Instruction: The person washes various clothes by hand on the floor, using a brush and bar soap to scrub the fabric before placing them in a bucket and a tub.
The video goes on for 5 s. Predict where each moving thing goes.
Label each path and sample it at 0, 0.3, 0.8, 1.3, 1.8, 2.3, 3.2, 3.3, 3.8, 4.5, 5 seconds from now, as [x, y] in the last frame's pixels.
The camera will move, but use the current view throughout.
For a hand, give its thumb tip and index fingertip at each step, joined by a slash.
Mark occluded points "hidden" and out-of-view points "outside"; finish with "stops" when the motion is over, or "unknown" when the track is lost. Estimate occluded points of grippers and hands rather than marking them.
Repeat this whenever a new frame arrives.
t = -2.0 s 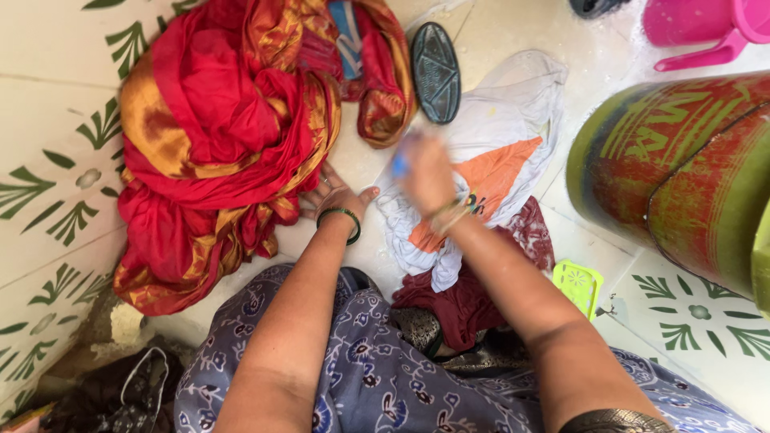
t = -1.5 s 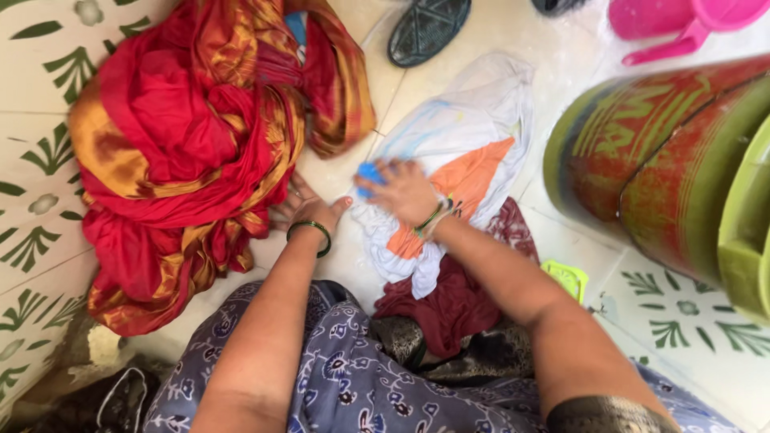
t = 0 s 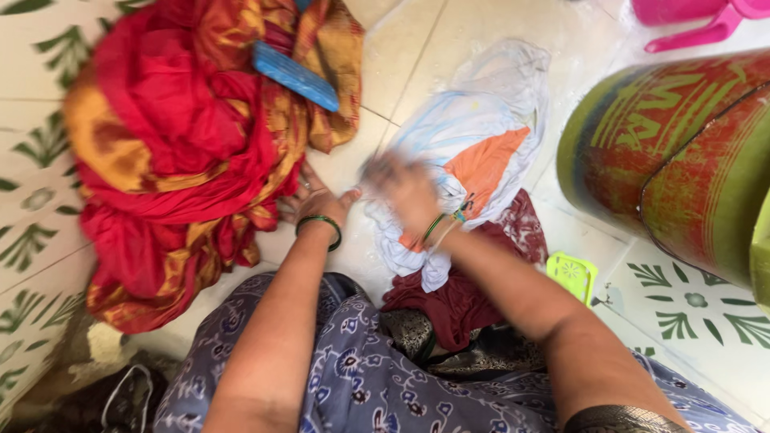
white and orange shirt: [463, 162] [463, 162] [466, 153] [474, 153] [447, 165] [448, 159] [451, 163] [481, 163] [475, 154] [451, 159] [449, 160]
dark oval scrub brush: [383, 171] [410, 125] [358, 176] [419, 133] [467, 121] [514, 71] [526, 116] [446, 137] [388, 164] [522, 62] [511, 115]
right hand: [404, 163]/[391, 139] [432, 144]/[425, 115] [405, 171]/[396, 143] [425, 147]/[420, 121] [456, 138]/[450, 102] [482, 110]/[481, 91] [473, 147]/[492, 105] [417, 162]/[425, 125] [409, 164]/[410, 132] [495, 93]/[490, 56] [484, 147]/[496, 103]

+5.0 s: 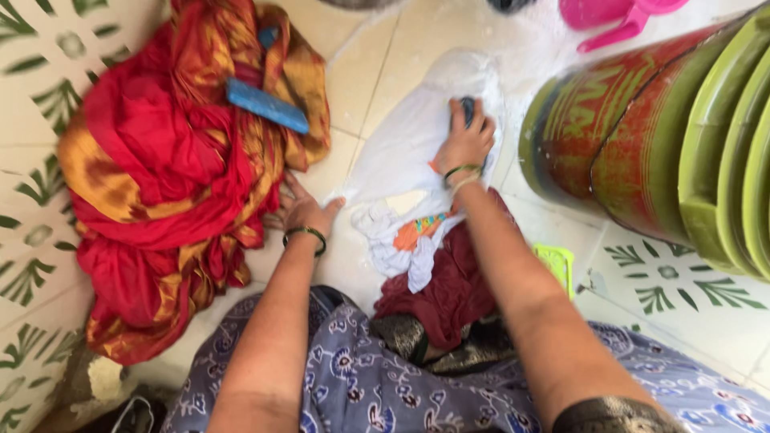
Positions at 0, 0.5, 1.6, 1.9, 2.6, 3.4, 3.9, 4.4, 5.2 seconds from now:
white and orange shirt: [415, 162] [414, 159] [453, 148] [417, 170] [671, 153] [387, 132] [402, 127] [400, 104] [395, 157]
dark oval scrub brush: [467, 114] [457, 108] [373, 138] [479, 79] outside [424, 88] [474, 44] [479, 180] [479, 180]
left hand: [344, 198]/[281, 168] [350, 199]/[286, 167] [350, 193]/[286, 158] [359, 193]/[306, 159] [534, 63]/outside [374, 218]/[328, 184] [375, 240]/[342, 192] [394, 96]/[351, 69] [383, 116]/[367, 109]
right hand: [450, 147]/[454, 105] [451, 128]/[448, 93] [379, 154]/[363, 132] [450, 105]/[484, 42] outside [425, 119]/[406, 82] [468, 76]/[461, 34] [402, 65]/[413, 61] [417, 142]/[433, 123]

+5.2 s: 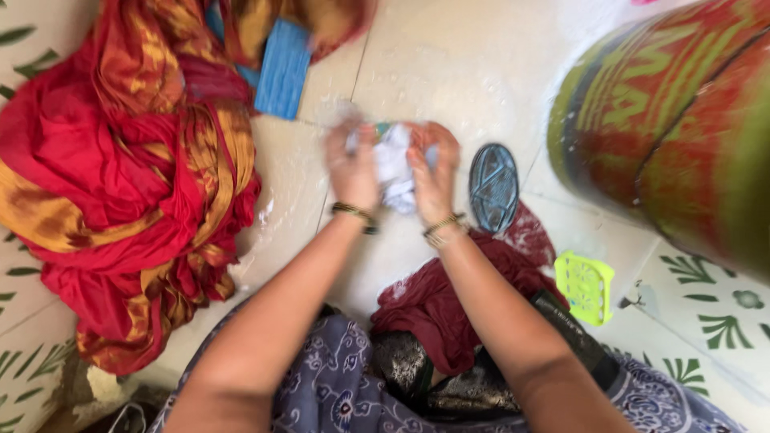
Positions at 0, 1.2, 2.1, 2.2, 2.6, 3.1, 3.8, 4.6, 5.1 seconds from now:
white and orange shirt: [392, 162] [387, 204] outside outside outside hidden hidden hidden hidden
small dark blue garment: outside outside outside outside outside outside [422, 155] [408, 207] [375, 303]
left hand: [370, 121]/[355, 112] [399, 222]/[389, 208] outside outside outside [521, 299]/[472, 231] [364, 175]/[360, 180] [330, 249]/[315, 242] [191, 303]/[211, 265]
right hand: [411, 150]/[430, 124] [385, 234]/[385, 202] outside outside outside [474, 187]/[487, 149] [374, 203]/[363, 185] [496, 90]/[492, 68] [473, 257]/[507, 229]

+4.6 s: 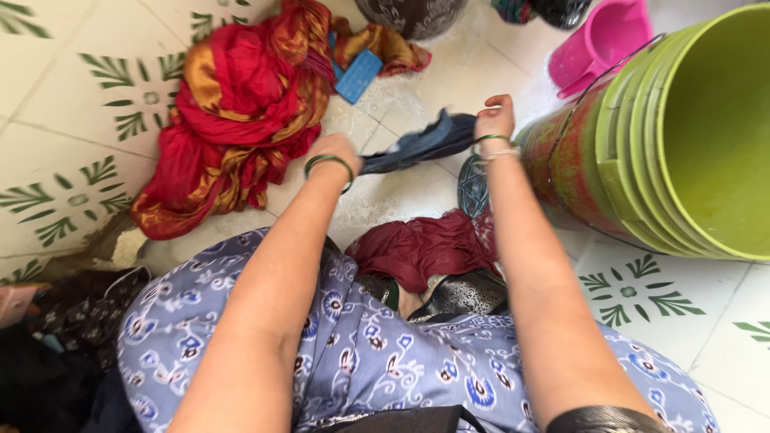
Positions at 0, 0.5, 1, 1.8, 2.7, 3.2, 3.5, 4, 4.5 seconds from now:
blue soap bar: [357, 75] [357, 75] [357, 75] [357, 75] [357, 75] [350, 84] [353, 88] [364, 127] [382, 108]
small dark blue garment: [419, 142] [377, 190] [410, 193] [363, 183] [339, 84] [331, 81] [326, 81] [355, 74] [343, 80]
left hand: [357, 161]/[346, 160] [298, 95]/[316, 85] [339, 166]/[346, 154] [361, 173]/[355, 164] [352, 228]/[358, 170] stops
right hand: [486, 117]/[486, 102] [449, 193]/[476, 187] [517, 193]/[513, 191] [455, 169]/[447, 165] [408, 124]/[404, 115] [370, 99]/[354, 79] [373, 110]/[355, 75] [367, 142]/[374, 109] [378, 129]/[385, 115]

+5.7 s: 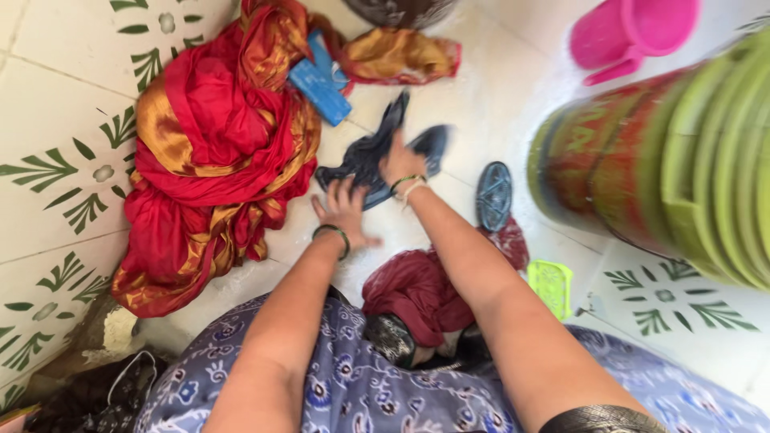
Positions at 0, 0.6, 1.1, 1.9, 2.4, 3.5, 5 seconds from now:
small dark blue garment: [375, 159] [399, 193] [426, 200] [431, 195] [425, 234] hidden hidden
left hand: [379, 248]/[361, 186] [384, 154]/[396, 151] [402, 156]/[420, 167] [392, 159]/[431, 173] [435, 243]/[404, 150] [312, 201]/[304, 205] [402, 210]/[377, 148]
right hand: [387, 159]/[399, 135] [426, 139]/[429, 157] [427, 158]/[425, 163] [439, 150]/[443, 161] [420, 252]/[391, 244] [309, 235]/[300, 205] [500, 79]/[514, 57]

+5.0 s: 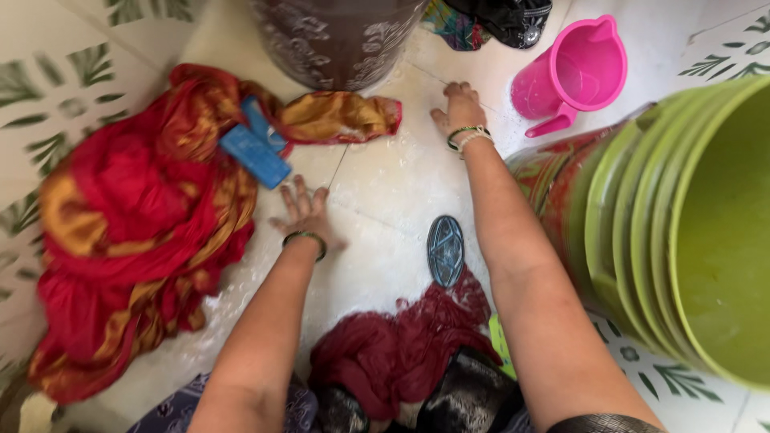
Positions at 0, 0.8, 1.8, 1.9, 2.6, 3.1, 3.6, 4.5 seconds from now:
blue soap bar: [254, 155] [254, 155] hidden hidden [232, 139] [290, 189] [503, 299] [520, 313]
red and gold saree: [144, 223] [144, 223] [144, 223] [144, 223] [174, 203] [180, 207] [200, 214] [161, 208]
brown floral bucket: [337, 36] [384, 44] [360, 39] [351, 40] [279, 53] [279, 53] hidden hidden
left hand: [347, 246]/[320, 187] [331, 166]/[337, 163] outside unknown
right hand: [435, 115]/[447, 94] [338, 215]/[338, 203] [409, 173]/[414, 157] [383, 170]/[389, 151] [252, 163]/[258, 105] [294, 175]/[304, 142] [481, 287]/[479, 244] [502, 316]/[526, 279]

